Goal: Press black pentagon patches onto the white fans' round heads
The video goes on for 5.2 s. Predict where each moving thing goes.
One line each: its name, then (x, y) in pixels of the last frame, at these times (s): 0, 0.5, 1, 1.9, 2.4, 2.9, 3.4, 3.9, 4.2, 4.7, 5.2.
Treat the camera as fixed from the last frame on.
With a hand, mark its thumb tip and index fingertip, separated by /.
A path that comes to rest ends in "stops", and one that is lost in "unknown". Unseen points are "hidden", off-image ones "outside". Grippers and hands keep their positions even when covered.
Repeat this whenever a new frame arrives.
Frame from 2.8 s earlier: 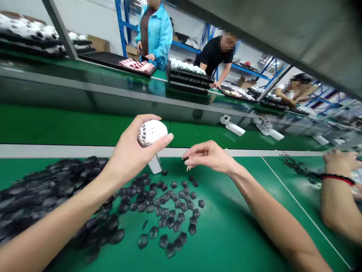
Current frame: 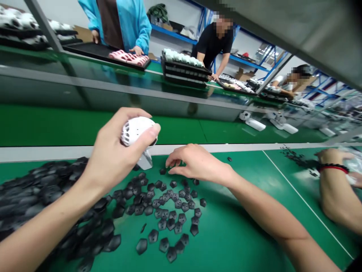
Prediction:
white handheld fan with round head: (139, 134) (138, 135) (130, 137) (133, 170) (156, 192) (148, 196) (135, 139) (127, 141) (137, 139) (154, 134) (149, 132)
black pentagon patch: hidden (165, 168) (164, 151) (150, 169) hidden hidden hidden hidden hidden hidden hidden
black pentagon patch: hidden hidden hidden hidden hidden hidden hidden (163, 170) (173, 145) (169, 143) (168, 142)
left hand: (162, 126)/(151, 122) (157, 127)/(151, 124) (149, 117)/(141, 128) (127, 164)/(150, 159) (168, 196)/(176, 178) (164, 197)/(168, 196) (151, 116)/(146, 132) (143, 118)/(136, 152) (150, 136)/(153, 132) (153, 126)/(164, 131) (151, 136)/(162, 129)
right hand: (170, 173)/(167, 172) (163, 174)/(165, 173) (162, 155)/(160, 149) (140, 189)/(160, 171) (145, 197)/(171, 177) unknown

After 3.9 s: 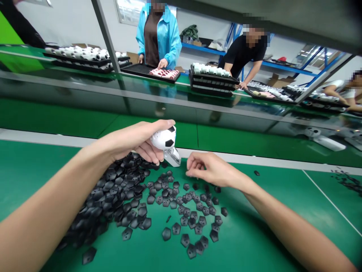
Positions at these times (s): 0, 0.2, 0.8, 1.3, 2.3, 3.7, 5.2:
white handheld fan with round head: (165, 140) (174, 139) (189, 136) (185, 134) (188, 146) (154, 117) (193, 151)
black pentagon patch: (188, 169) (199, 148) (201, 144) (200, 143) hidden hidden hidden
left hand: (179, 123)/(169, 150) (185, 137)/(185, 134) (190, 129)/(195, 134) (187, 137)/(195, 133) (207, 155)/(202, 149) (151, 106)/(154, 111) (197, 156)/(187, 154)
right hand: (186, 174)/(187, 173) (197, 150)/(197, 150) (199, 144)/(200, 141) (197, 142)/(202, 146) (205, 171)/(179, 133) (192, 199)/(184, 215) (188, 174)/(188, 170)

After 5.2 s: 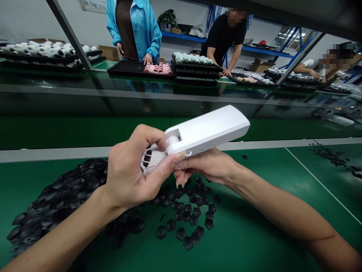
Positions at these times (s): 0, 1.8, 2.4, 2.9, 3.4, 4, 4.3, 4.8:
white handheld fan with round head: hidden (132, 137) (158, 161) (151, 158) (158, 158) hidden (166, 130) (201, 121)
black pentagon patch: hidden (178, 151) (169, 148) (169, 142) (176, 146) (156, 138) (171, 128) hidden
left hand: (178, 153)/(166, 152) (142, 106)/(141, 116) (169, 131)/(168, 141) (168, 130)/(167, 137) (180, 135)/(172, 140) (149, 105)/(152, 112) (134, 117)/(134, 112) (136, 209)/(139, 206)
right hand: (167, 173)/(171, 168) (175, 154)/(175, 151) (163, 156)/(170, 149) (160, 164)/(173, 158) (161, 170)/(185, 153) (161, 145)/(166, 142) (178, 149)/(177, 134) (154, 203)/(151, 198)

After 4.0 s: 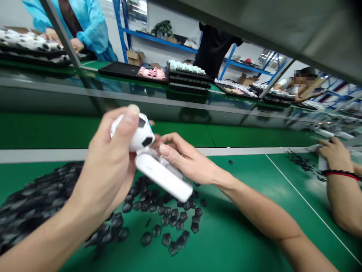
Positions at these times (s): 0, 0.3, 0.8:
white handheld fan with round head: (141, 142) (157, 134) (191, 127)
black pentagon patch: (147, 141) (162, 131) hidden
left hand: (142, 110)/(144, 116) (126, 120)/(126, 115) (120, 216)/(124, 211)
right hand: (152, 148)/(157, 146) (168, 153)/(168, 138) (140, 208)/(137, 203)

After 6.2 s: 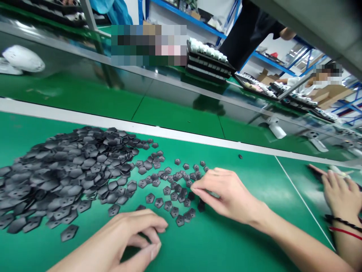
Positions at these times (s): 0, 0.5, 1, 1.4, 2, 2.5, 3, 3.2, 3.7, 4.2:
black pentagon patch: hidden hidden hidden hidden hidden hidden hidden hidden (145, 161) (181, 150)
right hand: (195, 188)/(192, 191) (192, 189)/(185, 177) (184, 204)/(175, 180) (164, 178)/(162, 175) (159, 179)/(164, 180) (174, 148)/(171, 138) (145, 171)/(147, 163) (146, 171)/(148, 163) (145, 170)/(149, 163) (180, 152)/(183, 150)

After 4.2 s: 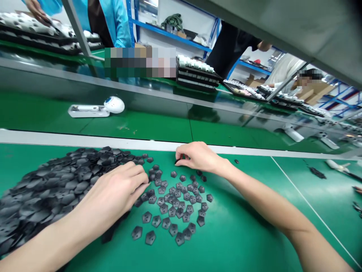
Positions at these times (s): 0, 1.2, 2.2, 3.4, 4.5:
white handheld fan with round head: (104, 108) (104, 108) (104, 108) (104, 108) (174, 104)
black pentagon patch: (177, 162) (178, 169) hidden hidden hidden
left hand: (148, 181)/(143, 190) (164, 169)/(158, 170) (149, 190)/(158, 180) (146, 199)/(159, 188) (184, 104)/(174, 100)
right hand: (177, 164)/(179, 162) (184, 170)/(183, 170) (164, 175)/(162, 174) (186, 131)/(182, 122) (184, 167)/(184, 164)

